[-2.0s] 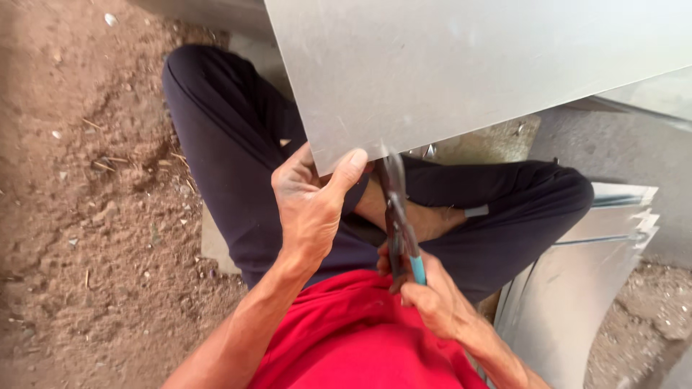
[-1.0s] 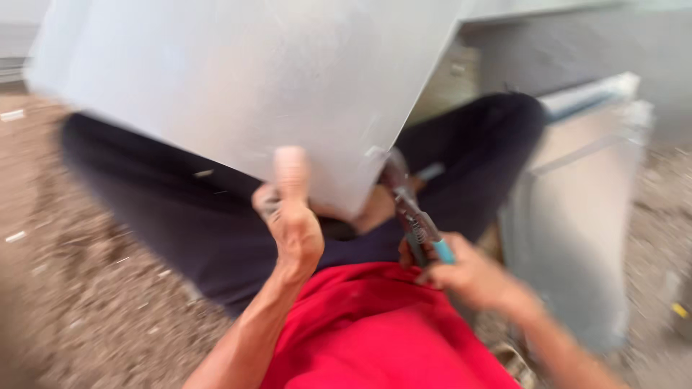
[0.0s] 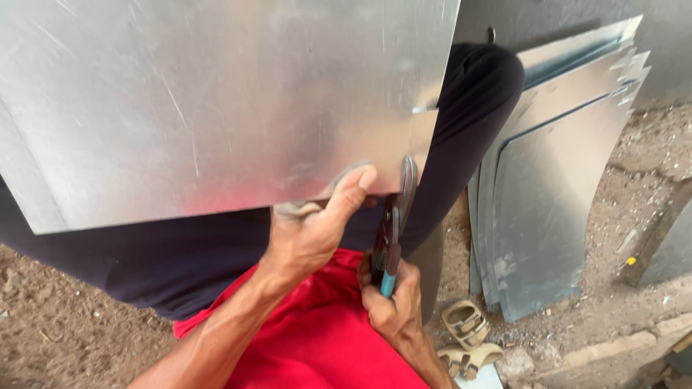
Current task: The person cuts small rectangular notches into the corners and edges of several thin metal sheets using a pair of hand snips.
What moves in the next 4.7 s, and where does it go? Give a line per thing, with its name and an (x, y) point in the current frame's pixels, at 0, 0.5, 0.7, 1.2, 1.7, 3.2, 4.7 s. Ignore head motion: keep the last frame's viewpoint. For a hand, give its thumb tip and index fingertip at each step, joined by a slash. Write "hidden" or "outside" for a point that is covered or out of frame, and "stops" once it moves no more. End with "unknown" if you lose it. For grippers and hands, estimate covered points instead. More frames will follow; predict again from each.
teal-handled tin snips: (394, 229) (395, 222) (399, 215) (375, 241) (352, 219) (296, 228) (397, 225)
thin metal sheet: (227, 103) (223, 92) (221, 93) (44, 72) (80, 64) (91, 51) (124, 50)
left hand: (363, 181)/(367, 170) (363, 194)/(366, 183) (365, 195)/(369, 186) (174, 238)/(163, 216) (183, 235)/(169, 204) (159, 209)/(126, 157) (204, 193)/(174, 181)
right hand: (371, 290)/(361, 268) (373, 276)/(363, 257) (377, 268)/(367, 252) (395, 291)/(390, 282) (368, 276)/(355, 268) (320, 308)/(292, 247) (407, 276)/(399, 263)

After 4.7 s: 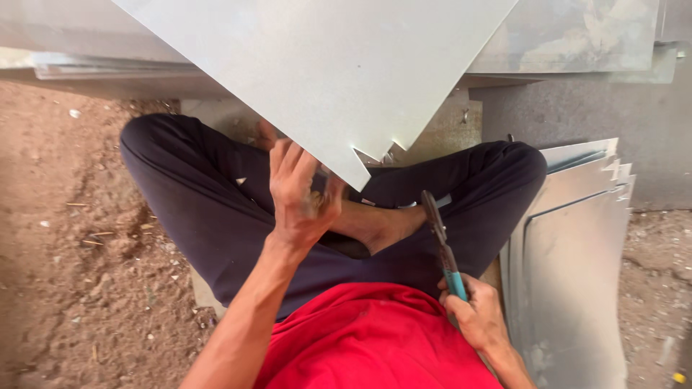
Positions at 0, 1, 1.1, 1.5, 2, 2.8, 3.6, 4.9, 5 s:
teal-handled tin snips: (444, 251) (476, 253) (475, 253) (473, 261) (466, 254) (393, 247) (449, 283) stops
thin metal sheet: (335, 70) (429, 99) (428, 98) (428, 101) (442, 110) (450, 112) (506, 65) (631, 313) (631, 313)
left hand: (337, 170)/(332, 152) (477, 193)/(487, 193) (477, 194)/(486, 194) (480, 196)/(472, 189) (478, 188)/(472, 182) (343, 196)/(322, 184) (413, 155)/(415, 150) (452, 205)/(455, 199) (428, 220)/(426, 214)
right hand: (451, 298)/(443, 288) (465, 303)/(449, 264) (464, 303)/(450, 269) (457, 304)/(446, 282) (455, 302)/(446, 288) (417, 309)/(398, 285) (493, 268)/(488, 244) (517, 287)/(522, 280) (495, 250)/(500, 242)

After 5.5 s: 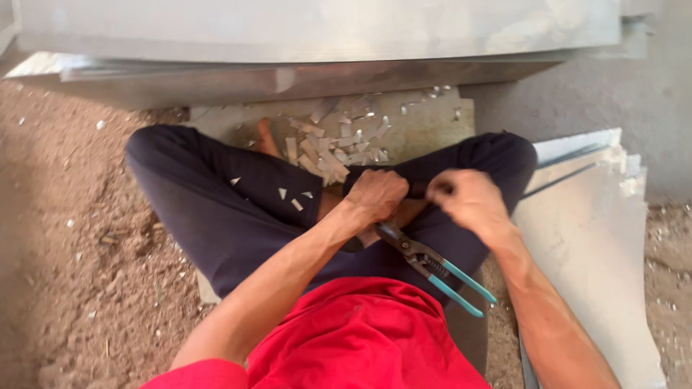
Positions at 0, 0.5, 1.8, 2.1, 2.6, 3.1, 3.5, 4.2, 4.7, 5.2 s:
teal-handled tin snips: (430, 264) (430, 264) (430, 264) (426, 262) (421, 243) (435, 310) (432, 311) (393, 216) (349, 193) (298, 193)
thin metal sheet: (324, 27) (324, 27) (324, 27) (324, 27) (324, 27) (324, 27) (324, 27) (324, 27) (222, 9) (193, 16)
left hand: (396, 198)/(394, 190) (294, 226)/(287, 172) (258, 208)/(241, 186) (244, 208)/(242, 182) (386, 201)/(402, 224) (421, 276)/(425, 314) (418, 279)/(422, 316) (201, 57)/(148, 20) (173, 170)/(177, 163) (170, 202)/(155, 213)
right hand: (432, 188)/(434, 179) (367, 201)/(358, 191) (410, 184)/(411, 169) (446, 283)/(461, 256) (426, 298)/(433, 287) (456, 287)/(445, 283) (449, 287)/(434, 290) (397, 275)/(386, 262) (363, 222)/(354, 219) (345, 211)/(310, 196)

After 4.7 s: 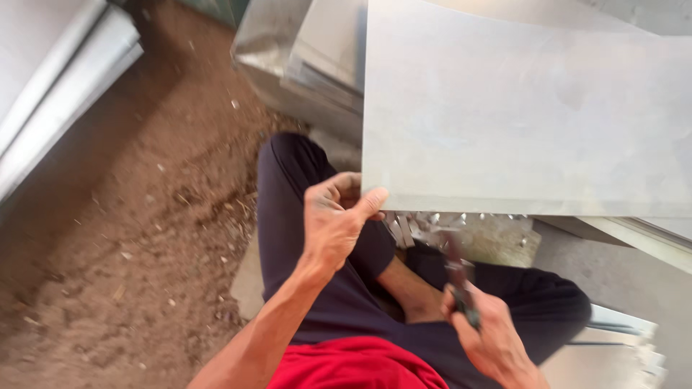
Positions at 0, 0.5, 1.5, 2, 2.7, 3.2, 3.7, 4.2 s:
teal-handled tin snips: (458, 281) (421, 251) outside outside (449, 298) (456, 341) outside (527, 358)
thin metal sheet: (530, 119) (501, 107) (649, 155) (596, 160) (561, 193) (574, 215) (554, 183) (543, 194)
left hand: (383, 189)/(381, 182) (360, 209)/(338, 207) (446, 172)/(456, 173) (471, 204)/(470, 215) (470, 226)/(471, 222) (500, 173)/(479, 198) (584, 304)/(576, 304) (574, 307)/(570, 305)
right hand: (460, 315)/(451, 306) (468, 303)/(432, 263) (536, 363)/(535, 343) outside/(510, 387) (421, 343)/(417, 317) (435, 382)/(422, 356) outside (491, 386)/(487, 363)

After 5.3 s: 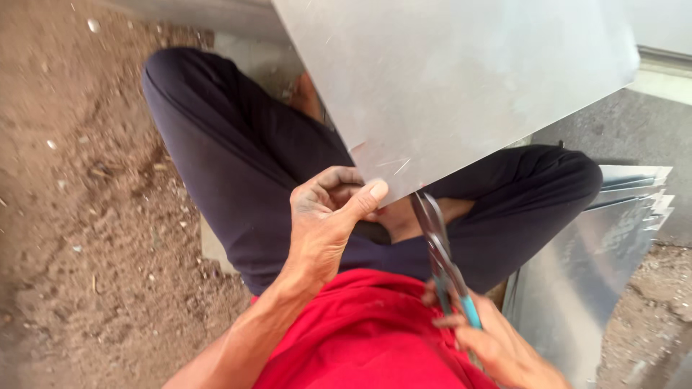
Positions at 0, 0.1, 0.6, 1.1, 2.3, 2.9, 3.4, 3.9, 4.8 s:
teal-handled tin snips: (446, 265) (429, 256) (417, 246) (429, 249) (529, 297) (547, 276) (530, 282) (538, 288) (503, 308)
thin metal sheet: (454, 81) (448, 79) (433, 73) (444, 70) (512, 63) (516, 107) (506, 92) (510, 96) (500, 60)
left hand: (380, 187)/(374, 183) (373, 187)/(371, 187) (360, 174)/(358, 183) (379, 189)/(377, 194) (562, 208)/(554, 209) (578, 236)/(583, 239) (573, 226)/(560, 225) (587, 241)/(578, 224) (559, 198)/(544, 179)
right hand: (462, 331)/(435, 283) (446, 329)/(416, 275) (427, 307)/(413, 288) (438, 301)/(436, 294) (486, 330)/(483, 297) (508, 317)/(504, 280) (491, 324)/(483, 300) (509, 345)/(501, 292) (495, 354)/(489, 344)

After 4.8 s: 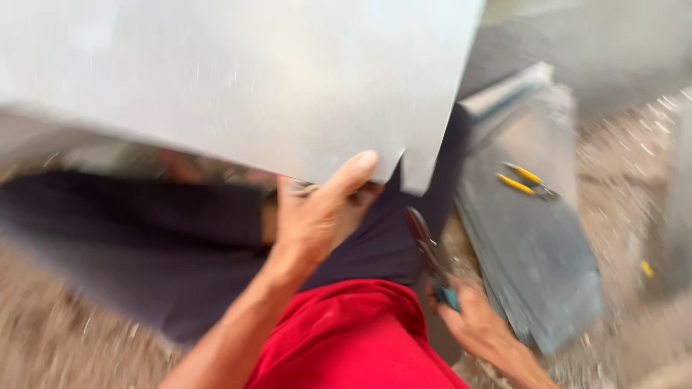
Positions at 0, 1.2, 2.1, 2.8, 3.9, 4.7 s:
teal-handled tin snips: (432, 261) (393, 232) (406, 280) (309, 262) hidden hidden
yellow-handled tin snips: (529, 183) (529, 183) (529, 183) (510, 204) (381, 245) (378, 161)
thin metal sheet: (254, 76) (239, 94) (195, 79) stops
left hand: (363, 167)/(355, 153) (302, 235)/(279, 201) (349, 259)/(357, 226) (305, 303)/(289, 274) (373, 224)/(372, 222) (375, 161)/(377, 150)
right hand: (444, 308)/(438, 300) (436, 258)/(435, 251) (536, 166)/(517, 184) (497, 230)/(490, 214) (443, 257)/(434, 273) (451, 288)/(447, 287)

